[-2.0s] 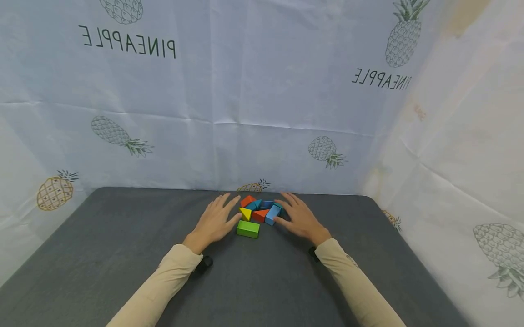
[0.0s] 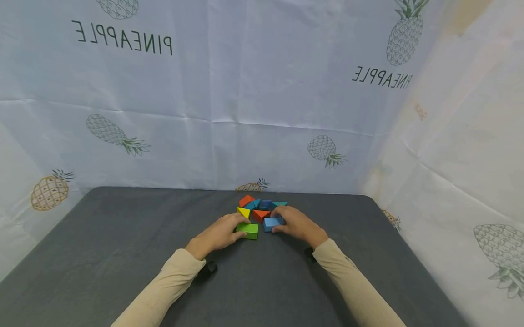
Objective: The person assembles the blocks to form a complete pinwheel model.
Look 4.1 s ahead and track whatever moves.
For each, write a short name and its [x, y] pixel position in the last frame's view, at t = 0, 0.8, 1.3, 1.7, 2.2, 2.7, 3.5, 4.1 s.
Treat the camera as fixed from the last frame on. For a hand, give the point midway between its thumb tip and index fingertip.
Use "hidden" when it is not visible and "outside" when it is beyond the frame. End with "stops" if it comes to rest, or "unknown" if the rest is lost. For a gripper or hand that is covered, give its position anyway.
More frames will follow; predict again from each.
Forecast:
green rectangular block: [247, 231] [247, 240] [249, 248] [252, 253] [253, 259] [254, 260] [256, 258] [259, 257]
light blue rectangular block: [274, 224] [274, 238] [275, 248] [275, 253] [276, 261] [275, 269] [272, 276] [267, 283]
left hand: [248, 232] [247, 242] [250, 252] [252, 256] [253, 263] [254, 262] [253, 258] [258, 261]
right hand: [271, 227] [271, 243] [272, 253] [271, 259] [272, 267] [267, 269] [267, 271] [264, 274]

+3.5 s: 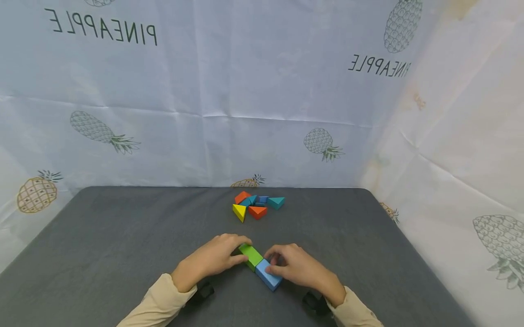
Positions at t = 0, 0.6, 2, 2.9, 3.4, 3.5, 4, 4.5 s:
light blue rectangular block: [269, 274] [263, 282] [260, 284] stops
left hand: [249, 256] [254, 260] [253, 265] [258, 279] [257, 272] stops
right hand: [263, 269] [260, 273] [259, 274] [259, 275] [259, 275] [259, 275] [260, 272] [263, 258]

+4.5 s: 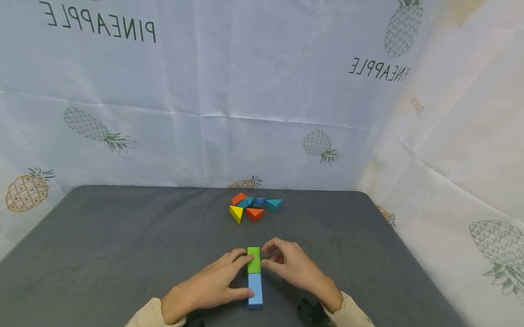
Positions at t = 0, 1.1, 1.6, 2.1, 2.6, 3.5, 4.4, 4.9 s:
right hand: [260, 261] [256, 222] [256, 216] [256, 211] [256, 206] [255, 205] [259, 209] [262, 209]

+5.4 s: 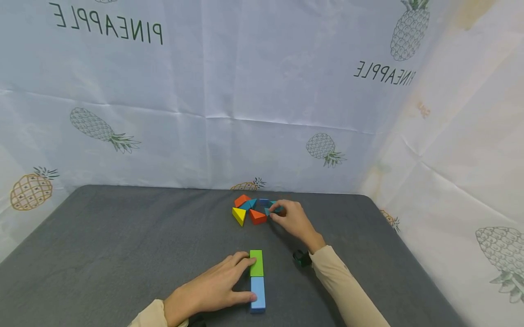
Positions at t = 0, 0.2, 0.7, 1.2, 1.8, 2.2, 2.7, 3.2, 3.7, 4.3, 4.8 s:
small blue triangular block: [268, 212] [268, 214] [268, 222] [267, 228] [272, 230] [271, 231] [265, 234] [261, 238] [258, 241] [255, 244] [254, 245]
right hand: [269, 216] [270, 219] [269, 226] [270, 231] [275, 234] [272, 231] [264, 235] [261, 238] [258, 242] [256, 246] [255, 248]

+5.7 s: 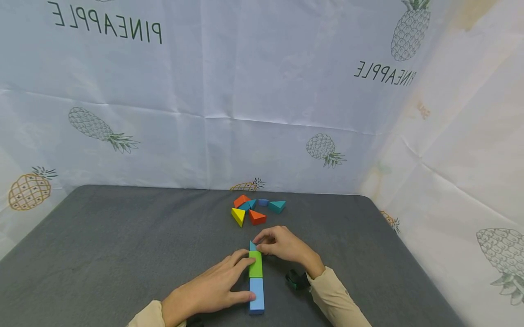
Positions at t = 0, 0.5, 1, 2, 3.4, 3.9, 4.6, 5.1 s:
teal triangular block: [277, 205] [277, 205] [277, 205] [277, 205] [276, 207] [278, 209] [277, 217] [275, 221]
right hand: [254, 250] [256, 245] [264, 232] [274, 215] [276, 209] [278, 212] [275, 220] [274, 225]

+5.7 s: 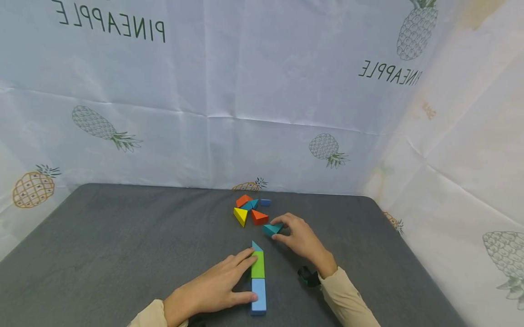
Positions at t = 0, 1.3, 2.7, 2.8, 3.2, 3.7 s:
teal triangular block: [273, 229] [265, 240] [262, 244] stops
right hand: [271, 234] [264, 244] [260, 249] stops

